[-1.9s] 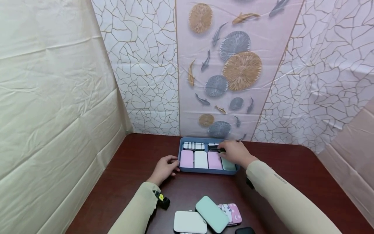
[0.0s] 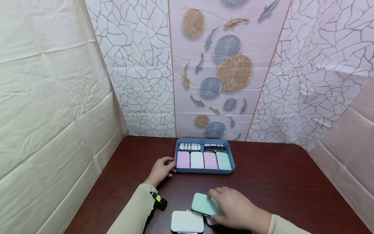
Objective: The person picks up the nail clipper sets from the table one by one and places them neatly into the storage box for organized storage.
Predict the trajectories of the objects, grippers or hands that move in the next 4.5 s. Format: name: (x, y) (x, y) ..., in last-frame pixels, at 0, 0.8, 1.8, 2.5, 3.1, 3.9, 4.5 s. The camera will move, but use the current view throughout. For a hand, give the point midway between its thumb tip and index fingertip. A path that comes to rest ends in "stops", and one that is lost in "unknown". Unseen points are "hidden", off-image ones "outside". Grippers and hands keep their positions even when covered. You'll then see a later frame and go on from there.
mint green nail clipper case: (207, 205) (203, 163) (190, 149) stops
right hand: (212, 207) (210, 165) (197, 150) stops

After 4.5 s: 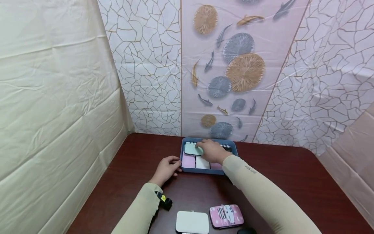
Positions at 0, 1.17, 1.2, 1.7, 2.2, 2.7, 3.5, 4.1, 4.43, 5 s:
white nail clipper case: (192, 222) (192, 222) (192, 222) (192, 222) (192, 222) (193, 223) (197, 184) (200, 160) (197, 159) (194, 160)
right hand: (202, 152) (201, 150) (201, 150) (204, 177) (204, 229) (205, 228) (210, 188) (211, 165) (207, 162) (203, 161)

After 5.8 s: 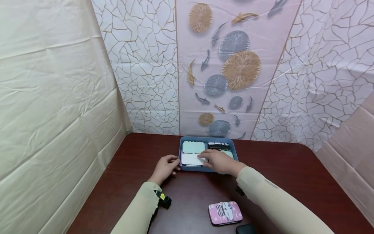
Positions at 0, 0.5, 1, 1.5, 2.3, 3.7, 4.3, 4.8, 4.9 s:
pink cartoon nail clipper case: (225, 213) (225, 213) (227, 217) (223, 199) (224, 194) (216, 147) stops
right hand: (204, 160) (220, 188) (225, 211) (224, 201) (229, 197) (223, 148) stops

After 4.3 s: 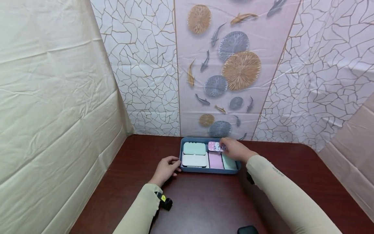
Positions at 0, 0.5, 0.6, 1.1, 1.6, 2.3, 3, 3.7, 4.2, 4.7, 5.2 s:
black nail clipper case: (248, 230) (248, 230) (248, 230) (248, 230) (248, 230) (249, 233) (250, 233) (235, 222) (232, 219) stops
right hand: (225, 149) (225, 150) (225, 151) (227, 151) (241, 198) (248, 230) (251, 230) (241, 211) (241, 217) stops

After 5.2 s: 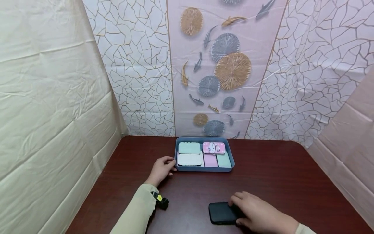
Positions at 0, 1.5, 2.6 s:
black nail clipper case: (226, 213) (215, 160) (215, 160)
right hand: (234, 212) (224, 160) (224, 161)

